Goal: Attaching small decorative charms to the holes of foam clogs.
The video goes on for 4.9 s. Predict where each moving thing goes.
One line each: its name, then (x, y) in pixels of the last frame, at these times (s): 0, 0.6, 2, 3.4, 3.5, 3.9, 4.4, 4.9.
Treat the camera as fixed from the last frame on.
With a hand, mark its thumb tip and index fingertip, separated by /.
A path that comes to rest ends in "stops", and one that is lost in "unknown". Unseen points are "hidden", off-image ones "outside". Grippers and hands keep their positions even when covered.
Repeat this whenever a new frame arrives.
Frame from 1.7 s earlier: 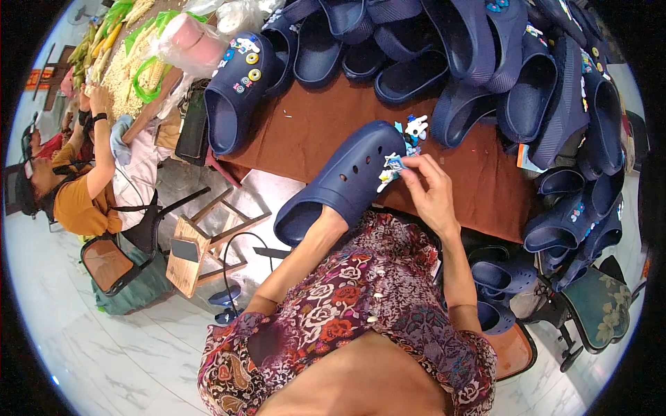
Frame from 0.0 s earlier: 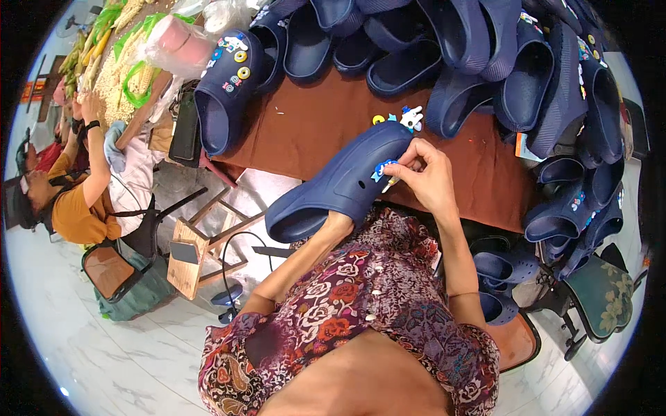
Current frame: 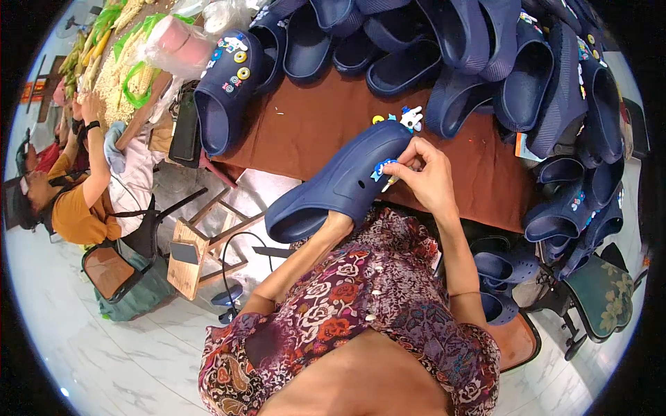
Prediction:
blue ALICE banner charm: (383, 170) (378, 152) (381, 152) (374, 143) (377, 147) hidden hidden hidden
small pink and teal charm: hidden hidden hidden (413, 163) (393, 162) (359, 161) stops
left hand: (365, 169)/(374, 158) (348, 159)/(370, 158) (353, 158)/(376, 157) (332, 161)/(348, 155) (333, 164)/(349, 156) (341, 196)/(354, 164) (350, 167)/(357, 165) (353, 165)/(356, 164)
right hand: (387, 168)/(402, 165) (393, 156)/(407, 134) (388, 153)/(392, 137) (415, 156)/(421, 152) (397, 159)/(400, 152) (363, 158)/(365, 151) (360, 156)/(362, 150) (358, 156)/(359, 152)

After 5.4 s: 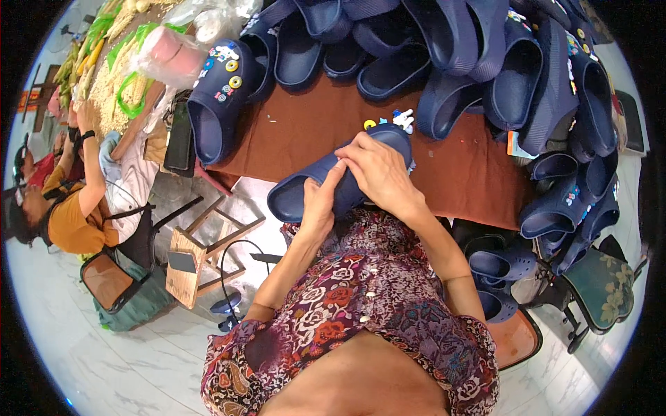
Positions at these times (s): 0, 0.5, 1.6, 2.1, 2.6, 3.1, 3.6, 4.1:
navy foam clog: (339, 175) (321, 167) stops
blue ALICE banner charm: hidden (329, 148) (326, 132) (328, 131) (328, 132) (327, 136) stops
small pink and teal charm: (321, 162) (299, 159) (304, 151) (305, 150) (306, 150) (305, 157) stops
small white charm: hidden (382, 165) (385, 170) (355, 167) (354, 168) stops
left hand: (340, 164)/(346, 163) (299, 164)/(305, 161) (322, 173)/(319, 154) (335, 178)/(332, 164) (341, 181)/(331, 163) (345, 186)/(327, 167) stops
right hand: (348, 160)/(346, 152) (426, 164)/(423, 156) (385, 176)/(393, 169) (358, 178)/(363, 174) (354, 176)/(358, 166) (353, 177)/(361, 166) (351, 177)/(358, 167) (355, 162)/(358, 160)

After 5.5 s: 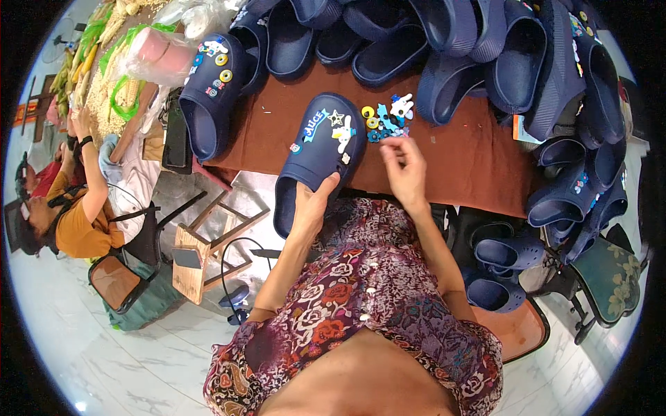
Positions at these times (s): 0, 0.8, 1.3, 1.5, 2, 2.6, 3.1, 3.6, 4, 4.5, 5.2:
pale blue and white charm: hidden (406, 140) (350, 168) (341, 167) stops
small round teal and pink charm: hidden hidden hidden hidden hidden hidden hidden hidden hidden (413, 146) (349, 177)
left hand: (335, 174)/(322, 156) (327, 174)/(323, 158) (329, 174)/(326, 160) (331, 174)/(329, 161) (339, 170)/(330, 158) (340, 170)/(329, 157) (328, 167)/(327, 159) (332, 177)/(330, 166) (337, 174)/(325, 163) (335, 175)/(322, 163) (331, 185)/(328, 171)
right hand: (385, 148)/(386, 143) (398, 139)/(407, 128) (355, 175)/(352, 158) (348, 173)/(343, 158) (351, 169)/(345, 161) (350, 176)/(348, 169) (360, 173)/(362, 166) (343, 172)/(345, 166) (395, 156)/(393, 148) (418, 152)/(420, 141) (355, 185)/(359, 178)

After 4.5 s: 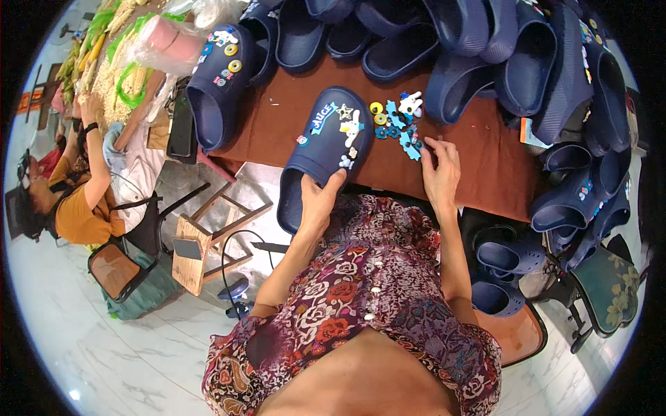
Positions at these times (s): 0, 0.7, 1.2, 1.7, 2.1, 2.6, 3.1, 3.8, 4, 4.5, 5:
navy foam clog: (325, 156) (323, 156) (323, 156) (323, 155) (322, 157) (323, 156) (326, 156) (333, 147) (345, 145) (359, 108) (267, 79)
blue ALICE banner charm: (324, 116) (324, 117) (325, 117) (326, 116) (324, 117) (325, 118) (323, 128) (331, 119) (339, 107) (350, 63) (260, 39)
small pink and teal charm: (302, 139) (304, 139) (305, 139) (304, 139) (303, 141) (305, 140) (302, 153) (309, 145) (316, 134) (327, 99) (247, 65)
small white charm: (353, 152) (354, 152) (355, 152) (355, 152) (354, 153) (355, 154) (354, 163) (363, 156) (376, 149) (401, 107) (301, 59)
pale blue and white charm: (346, 161) (347, 161) (347, 161) (347, 162) (347, 163) (348, 164) (347, 173) (355, 165) (369, 160) (394, 122) (299, 72)
small round teal and pink charm: (421, 145) (356, 173) (345, 172) (350, 172) (344, 173) (345, 174) (344, 184) (352, 178) (364, 172) (391, 139) (299, 84)
left hand: (342, 170)/(329, 157) (338, 180)/(335, 166) (341, 179)/(336, 165) (343, 174)/(336, 161) (341, 172)/(328, 158) (320, 163)/(327, 152) (325, 176)/(324, 157) (337, 172)/(336, 150) (340, 165)/(344, 140) (365, 138)/(367, 107) (287, 83)/(283, 68)
right hand: (426, 151)/(428, 140) (362, 180)/(366, 174) (352, 183)/(350, 173) (361, 179)/(357, 172) (364, 177)/(362, 170) (348, 177)/(361, 166) (364, 157)/(374, 147) (362, 167)/(381, 143) (365, 183)/(382, 148) (356, 194)/(371, 158) (329, 184)/(330, 150)

